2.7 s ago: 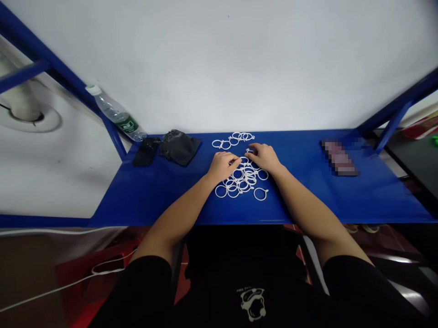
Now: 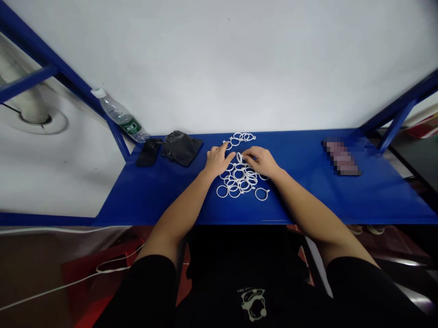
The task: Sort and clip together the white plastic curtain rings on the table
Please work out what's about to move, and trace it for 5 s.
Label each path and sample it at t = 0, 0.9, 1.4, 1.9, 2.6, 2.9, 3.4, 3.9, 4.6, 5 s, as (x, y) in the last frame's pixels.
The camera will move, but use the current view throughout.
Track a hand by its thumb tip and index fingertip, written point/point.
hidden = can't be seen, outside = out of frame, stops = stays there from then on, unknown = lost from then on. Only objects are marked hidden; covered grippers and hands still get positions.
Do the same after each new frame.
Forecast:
white plastic curtain ring: (227, 146) (243, 152) (243, 159) hidden hidden hidden hidden hidden hidden hidden
white plastic curtain ring: (249, 137) (249, 137) (249, 137) (250, 138) (252, 145) (249, 146) (242, 154) (242, 159) hidden hidden
left hand: (234, 153)/(231, 144) (242, 157)/(242, 156) (243, 157)/(241, 156) (245, 164)/(244, 159) (244, 162)/(243, 159) (241, 158)/(241, 148) (240, 155)/(242, 154) (238, 155)/(240, 157) (241, 159)/(242, 159) (239, 155)/(239, 151)
right hand: (245, 156)/(241, 158) (246, 149)/(244, 148) (243, 155)/(241, 157) (251, 148)/(248, 141) (253, 148)/(251, 147) (251, 147)/(247, 148) (241, 155)/(238, 153) (240, 157)/(242, 159) (242, 152)/(240, 148) (243, 153)/(240, 152)

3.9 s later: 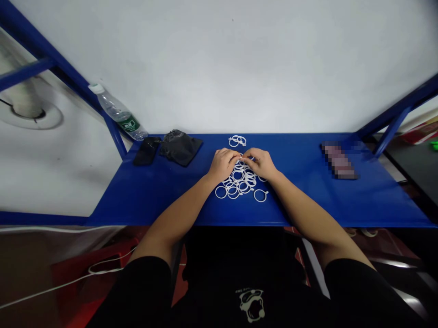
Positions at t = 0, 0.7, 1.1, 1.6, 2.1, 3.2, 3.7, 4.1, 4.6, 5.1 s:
white plastic curtain ring: (242, 140) (247, 141) (244, 146) (241, 156) (242, 157) hidden hidden hidden hidden hidden
white plastic curtain ring: (233, 143) (233, 143) (233, 143) (233, 143) (233, 143) (250, 142) (262, 144) (242, 158) (243, 162) hidden
white plastic curtain ring: (237, 139) (237, 139) (237, 139) (237, 139) (237, 139) (255, 140) (265, 152) stops
right hand: (240, 158)/(241, 160) (241, 153)/(239, 149) (242, 154)/(239, 153) (239, 156)/(243, 157) (238, 157)/(242, 157) (252, 145)/(251, 145) (259, 150)/(258, 148) (243, 160)/(240, 158) (244, 159)/(241, 161) (262, 147)/(262, 144)

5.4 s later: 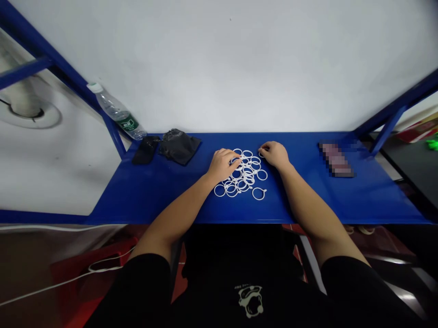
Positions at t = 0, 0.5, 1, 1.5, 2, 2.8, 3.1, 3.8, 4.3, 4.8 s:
white plastic curtain ring: (262, 152) (242, 155) (240, 157) hidden hidden hidden hidden hidden hidden hidden
white plastic curtain ring: hidden hidden hidden hidden (246, 156) (242, 163) (243, 164) (255, 144) stops
left hand: (240, 159)/(240, 159) (240, 157)/(239, 159) (239, 153)/(235, 155) (248, 177)/(244, 155) (241, 165)/(238, 159) (242, 162)/(239, 167) (244, 163)/(241, 168) (228, 158)/(233, 155) (231, 163)/(235, 160) (234, 158)/(239, 160)
right hand: (260, 149)/(260, 149) (240, 158)/(238, 158) (239, 156)/(237, 157) (243, 159)/(240, 151) (245, 159)/(241, 156) (244, 162)/(242, 164) (246, 163)/(244, 166) (254, 151)/(250, 145) (242, 162)/(236, 158) (242, 161)/(236, 161)

